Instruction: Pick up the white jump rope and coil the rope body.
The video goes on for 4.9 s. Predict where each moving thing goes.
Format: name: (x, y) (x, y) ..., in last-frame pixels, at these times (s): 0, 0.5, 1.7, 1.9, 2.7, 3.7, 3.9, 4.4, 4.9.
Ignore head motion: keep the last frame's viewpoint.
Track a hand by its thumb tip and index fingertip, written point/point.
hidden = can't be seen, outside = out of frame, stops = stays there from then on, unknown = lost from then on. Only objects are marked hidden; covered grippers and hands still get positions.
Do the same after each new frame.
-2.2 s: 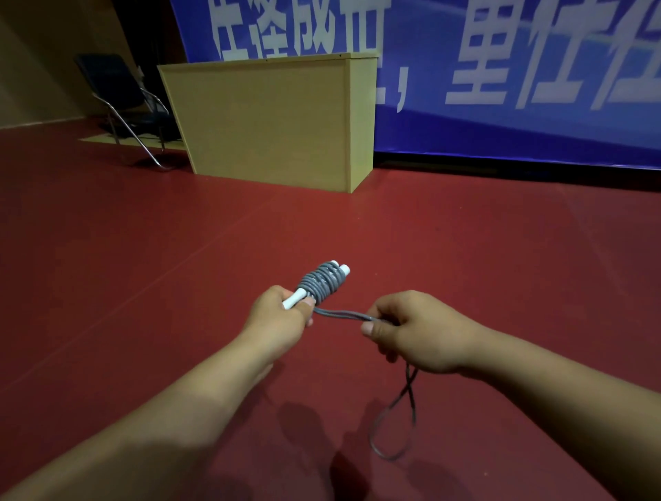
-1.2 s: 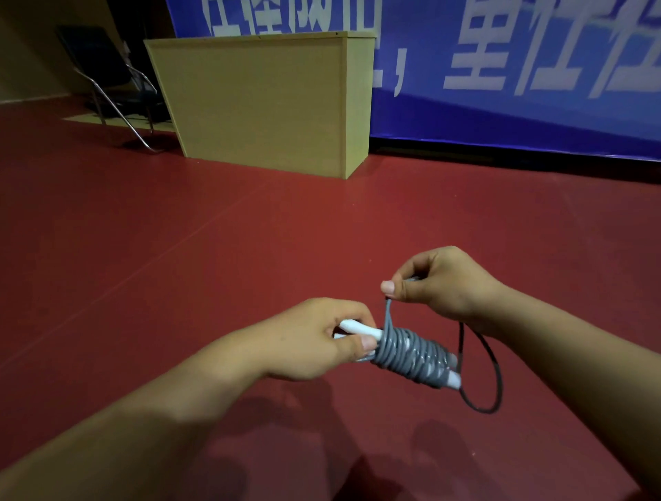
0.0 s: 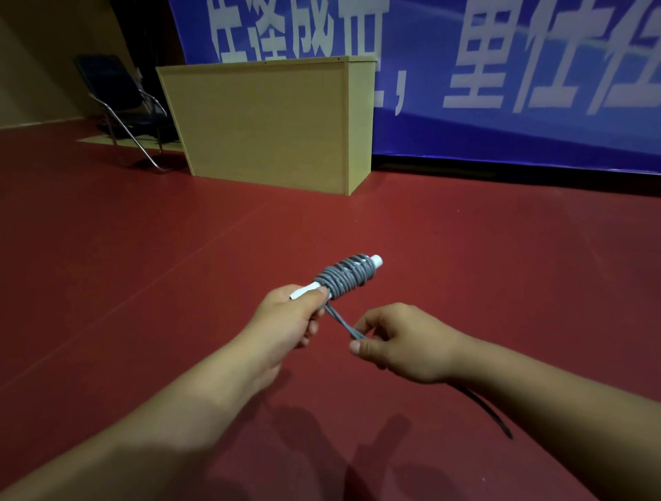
white-handled jump rope with gray cord: (342, 277) (335, 308) (379, 379) (397, 380) (378, 293) (345, 318) (348, 329) (381, 379) (369, 343)
left hand: (324, 288)/(322, 303) (317, 312)/(308, 319) (352, 363)/(346, 369) (365, 366)/(359, 370) (347, 301)/(354, 315) (329, 305)/(312, 309) (340, 320)/(329, 318) (355, 337)/(355, 342) (341, 304)/(340, 295)
right hand: (348, 341)/(354, 344) (350, 322)/(373, 342) (370, 326)/(402, 321) (373, 324)/(396, 321) (353, 344)/(379, 359) (358, 334)/(367, 345) (360, 328)/(364, 338) (364, 337)/(366, 339) (358, 301)/(362, 304)

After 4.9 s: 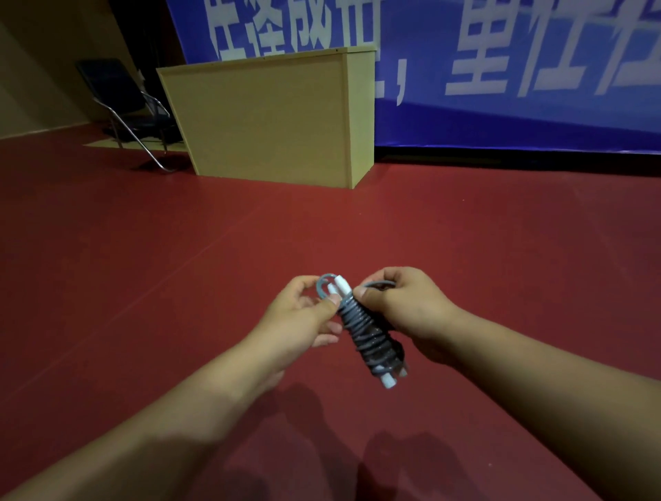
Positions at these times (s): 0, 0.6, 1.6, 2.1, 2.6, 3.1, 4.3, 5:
white-handled jump rope with gray cord: (366, 332) (323, 337) (312, 327) (316, 342) (316, 352) (321, 354) (310, 338) (305, 343)
left hand: (338, 295)/(337, 286) (322, 268)/(350, 301) (338, 281)/(347, 301) (328, 271)/(353, 304) (344, 280)/(359, 318) (345, 282)/(365, 319) (330, 266)/(348, 296) (336, 281)/(326, 316)
right hand: (354, 292)/(358, 294) (336, 292)/(326, 301) (355, 267)/(356, 274) (347, 297)/(349, 290) (344, 289)/(346, 280) (339, 287)/(350, 273) (347, 275)/(340, 272) (348, 273)/(352, 282)

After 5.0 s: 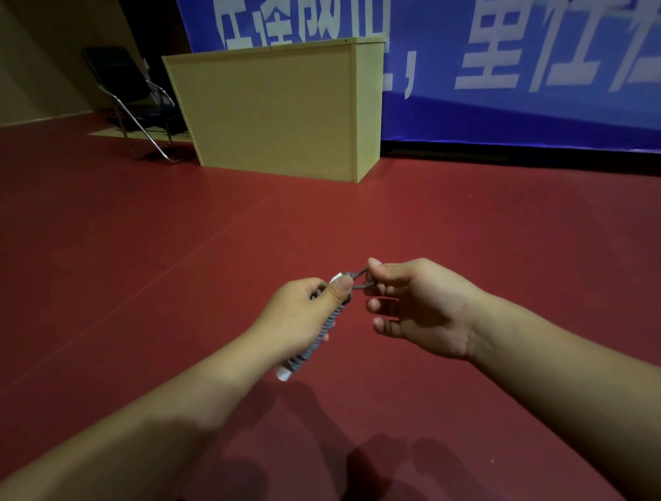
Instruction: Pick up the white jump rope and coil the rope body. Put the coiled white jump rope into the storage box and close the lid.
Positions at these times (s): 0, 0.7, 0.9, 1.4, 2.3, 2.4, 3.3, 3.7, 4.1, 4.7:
white-handled jump rope with gray cord: (319, 335) (101, 480) outside outside outside outside outside outside hidden hidden
left hand: (350, 273)/(337, 309) (163, 366)/(164, 417) (99, 460)/(120, 498) outside outside outside outside outside outside outside
right hand: (362, 265)/(366, 275) (167, 376)/(173, 385) (116, 466)/(114, 476) outside outside outside outside outside/(101, 460) outside outside

